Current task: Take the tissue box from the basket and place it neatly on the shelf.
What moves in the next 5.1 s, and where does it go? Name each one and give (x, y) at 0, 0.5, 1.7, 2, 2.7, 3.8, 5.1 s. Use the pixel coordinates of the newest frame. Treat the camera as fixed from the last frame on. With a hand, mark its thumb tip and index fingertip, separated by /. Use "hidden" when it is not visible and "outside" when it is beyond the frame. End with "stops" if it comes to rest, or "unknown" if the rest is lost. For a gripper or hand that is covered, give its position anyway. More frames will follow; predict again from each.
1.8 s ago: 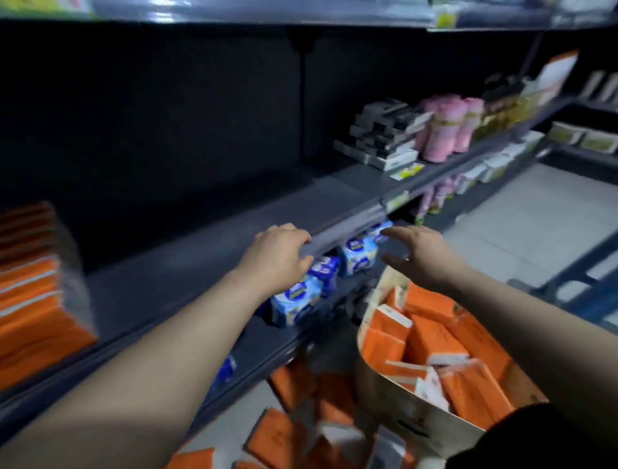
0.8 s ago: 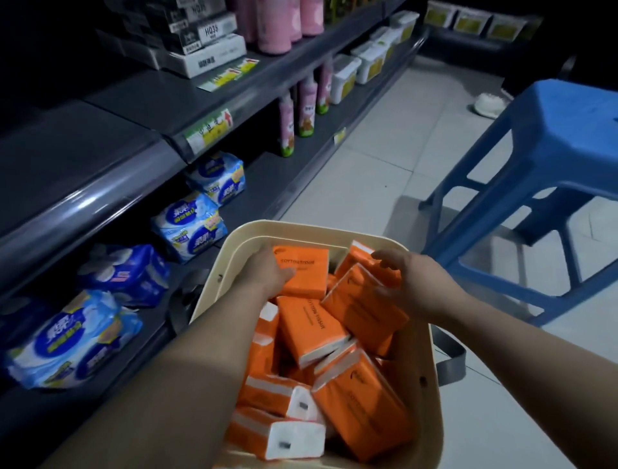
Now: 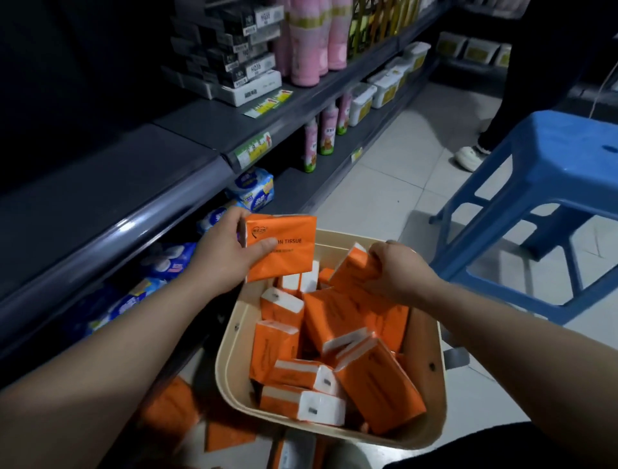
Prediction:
orange tissue pack: (281, 246) outside outside outside outside stops
orange tissue pack: (359, 277) (199, 209) outside outside outside outside outside
left hand: (277, 241)/(256, 225) outside unknown
right hand: (363, 281)/(369, 263) (182, 195)/(211, 178) outside outside outside outside (375, 283)/(371, 257)

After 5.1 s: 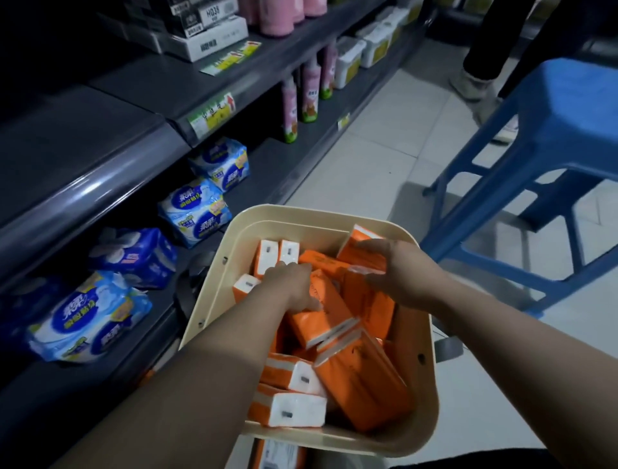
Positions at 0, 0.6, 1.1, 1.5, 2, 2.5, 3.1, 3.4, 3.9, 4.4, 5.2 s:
orange tissue pack: (320, 309) (286, 300) (221, 323) (97, 312) hidden outside outside outside outside stops
orange tissue pack: (362, 379) (362, 379) (364, 389) (265, 320) outside outside outside outside outside outside outside
left hand: (321, 305)/(308, 272) (282, 302)/(278, 240) (224, 304)/(186, 275) (96, 274)/(44, 263) unknown
right hand: (358, 268)/(353, 238) (370, 302)/(362, 262) (349, 370)/(339, 334) (270, 301)/(259, 264) outside outside outside outside unknown

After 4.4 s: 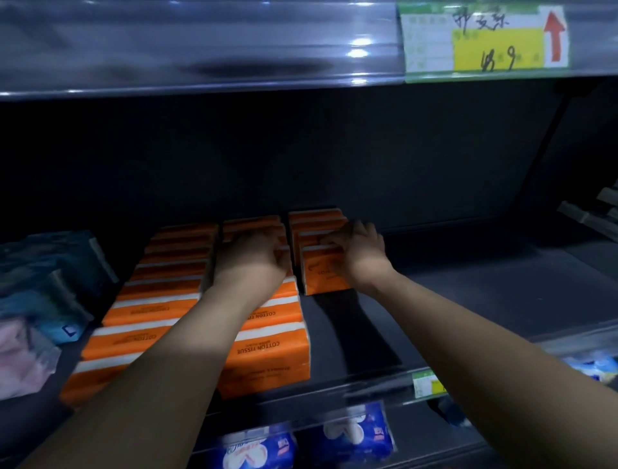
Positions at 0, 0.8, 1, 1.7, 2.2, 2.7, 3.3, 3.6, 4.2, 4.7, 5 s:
orange tissue pack: (325, 269) (333, 257) stops
orange tissue pack: outside outside outside outside outside outside outside (542, 328) (381, 292) (355, 289) (353, 289)
orange tissue pack: outside outside outside outside outside outside outside (613, 316) (486, 281) (469, 281) (444, 292)
left hand: (289, 249)/(283, 248) (520, 325)/(504, 305) outside outside outside outside outside/(596, 316) (478, 305)/(467, 246) (355, 294)/(351, 242) (324, 280)/(318, 256) (320, 277)/(311, 253)
right hand: (335, 256)/(322, 233) outside/(605, 326) outside outside outside outside outside outside (505, 262)/(515, 249) (474, 266)/(491, 249) (449, 289)/(462, 257)

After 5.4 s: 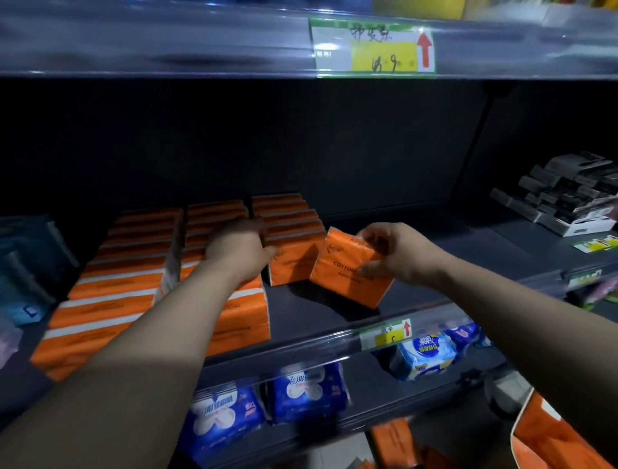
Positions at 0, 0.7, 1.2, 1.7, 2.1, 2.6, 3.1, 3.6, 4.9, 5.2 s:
orange tissue pack: (352, 268) (296, 270) (320, 263) stops
orange tissue pack: outside outside outside outside outside outside (614, 464) (605, 416) (333, 285) (318, 287)
orange tissue pack: outside outside outside outside outside outside outside outside (445, 280) (426, 276)
left hand: (277, 244)/(266, 228) (252, 249)/(245, 240) (319, 255)/(315, 239) (497, 314)/(491, 295) (597, 409)/(584, 394) (585, 467)/(555, 446) (611, 466)/(590, 419) (588, 400)/(578, 385) (319, 273)/(303, 244) (310, 281)/(307, 254)
right hand: (357, 273)/(354, 246) (306, 265)/(298, 240) (373, 270)/(370, 233) (592, 360)/(582, 322) outside outside outside outside (452, 280)/(464, 248) (433, 268)/(453, 262)

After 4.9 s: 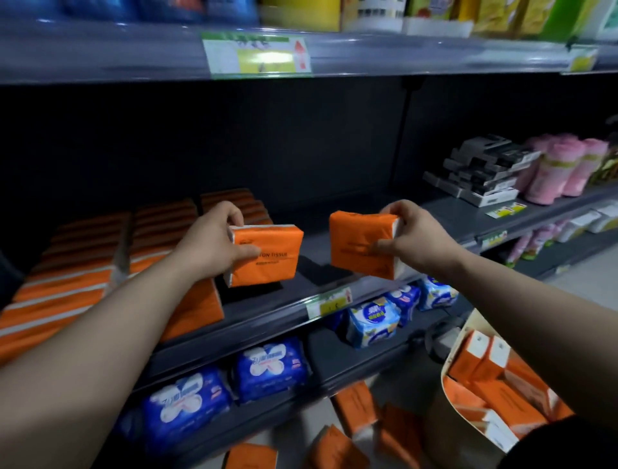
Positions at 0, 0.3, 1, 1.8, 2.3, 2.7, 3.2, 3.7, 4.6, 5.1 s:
orange tissue pack: (265, 254) (259, 261) (255, 264) (250, 253) stops
orange tissue pack: (365, 245) (353, 244) (330, 243) (254, 278) (266, 279) stops
orange tissue pack: (470, 355) (470, 355) (470, 355) (470, 355) (470, 355) (470, 355) (470, 355) (470, 355) (489, 363) (511, 322)
orange tissue pack: (591, 425) (591, 425) (591, 425) (591, 425) (591, 425) (591, 425) (591, 425) (591, 425) (600, 398) (595, 361)
left hand: (261, 252)/(243, 228) (256, 261)/(252, 238) (247, 264)/(232, 249) (191, 260)/(191, 244) (210, 251)/(209, 238) (294, 239)/(291, 222) (470, 289)/(467, 276) (516, 342)/(512, 334) (511, 359)/(505, 340) (495, 318)/(508, 303)
right hand: (371, 244)/(379, 217) (357, 237)/(374, 231) (334, 243)/(342, 218) (248, 273)/(231, 252) (255, 251)/(258, 225) (348, 249)/(347, 219) (539, 310)/(535, 282) (588, 385)/(582, 364) (600, 392)/(607, 377) (586, 345)/(592, 327)

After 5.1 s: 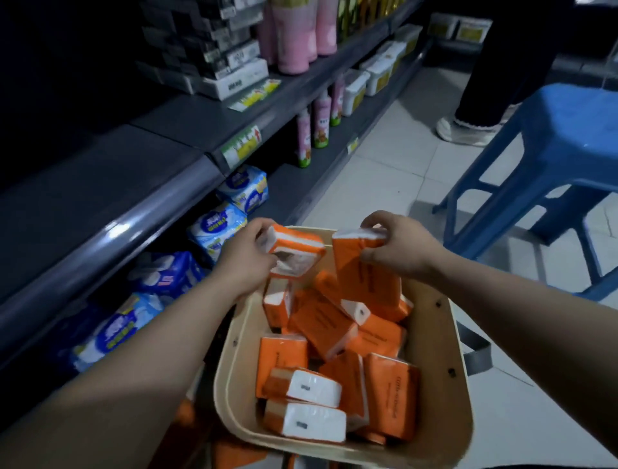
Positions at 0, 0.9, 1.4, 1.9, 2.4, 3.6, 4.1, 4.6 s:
orange tissue pack: (293, 250) outside outside outside outside outside stops
orange tissue pack: (367, 268) outside outside outside outside outside outside outside
right hand: (357, 251)/(360, 223) outside outside outside outside outside outside outside

